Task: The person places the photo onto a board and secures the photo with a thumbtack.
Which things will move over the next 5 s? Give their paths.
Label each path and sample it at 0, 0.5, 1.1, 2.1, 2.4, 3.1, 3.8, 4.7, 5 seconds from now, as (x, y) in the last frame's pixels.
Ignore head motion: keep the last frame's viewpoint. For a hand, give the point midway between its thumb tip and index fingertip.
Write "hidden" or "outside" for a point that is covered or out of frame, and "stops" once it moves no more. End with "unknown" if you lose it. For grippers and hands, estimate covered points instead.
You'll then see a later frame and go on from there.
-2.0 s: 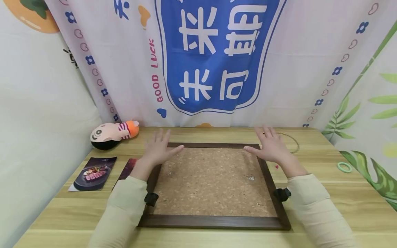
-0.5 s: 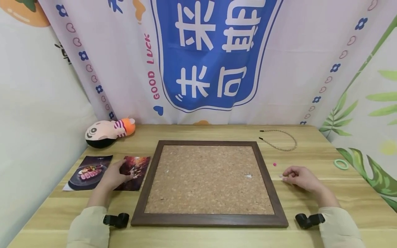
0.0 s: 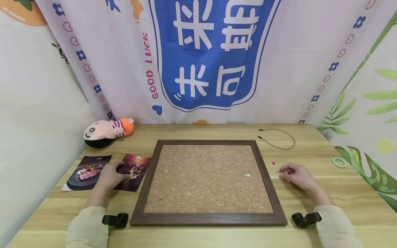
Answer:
autumn forest waterfall photo: (133, 172) (133, 172) (122, 163) (190, 140) (208, 143) (235, 153) (240, 160) stops
white thumbtack: (279, 171) (277, 169) (281, 164) (267, 130) (259, 128) (244, 129) (244, 139) (238, 146) (238, 147)
left hand: (122, 169) (118, 169) (104, 160) (172, 139) (191, 141) (218, 151) (224, 157) stops
right hand: (274, 172) (272, 169) (277, 162) (260, 130) (255, 127) (239, 129) (238, 139) (233, 145) (233, 146)

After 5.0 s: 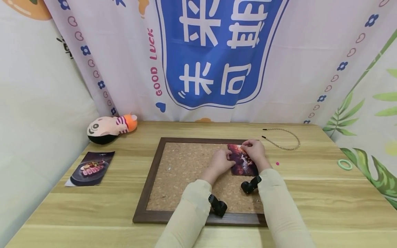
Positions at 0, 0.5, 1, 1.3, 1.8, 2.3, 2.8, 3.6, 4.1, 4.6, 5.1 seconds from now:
right hand: (237, 145) (237, 146) (236, 147) (237, 146) (237, 146) (237, 147) (237, 146) (259, 135) (272, 146) (275, 155) (272, 160)

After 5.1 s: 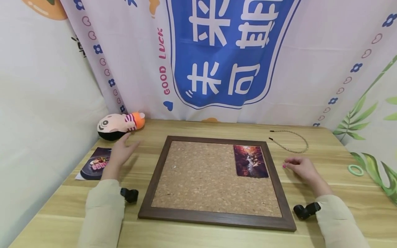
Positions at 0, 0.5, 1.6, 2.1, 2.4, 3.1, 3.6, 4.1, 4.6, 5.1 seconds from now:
photo of meat on a dark plate: (96, 164) (102, 163) (112, 159) (129, 143) (146, 141) (176, 148) (182, 156) stops
pink thumbtack: (284, 166) (283, 165) (293, 163) (292, 155) (282, 148) (240, 135) (201, 143) (193, 152) stops
left hand: (129, 136) (101, 157) (96, 155) (114, 139) (130, 136) (159, 143) (167, 149) stops
right hand: (279, 162) (277, 163) (288, 161) (286, 153) (277, 147) (233, 135) (196, 143) (188, 152) stops

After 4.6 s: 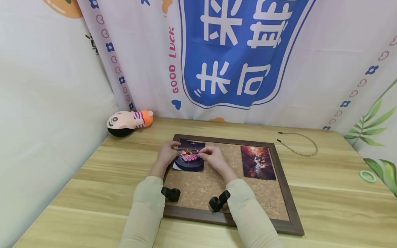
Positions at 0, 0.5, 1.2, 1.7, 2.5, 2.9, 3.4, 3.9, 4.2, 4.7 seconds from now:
pink thumbtack: (198, 154) (199, 153) (199, 154) (198, 150) (192, 141) (192, 142) (191, 142) (193, 143) (192, 143) hidden
left hand: (176, 148) (176, 148) (179, 149) (186, 152) unknown
right hand: (193, 154) (194, 154) (194, 154) (193, 149) (186, 141) stops

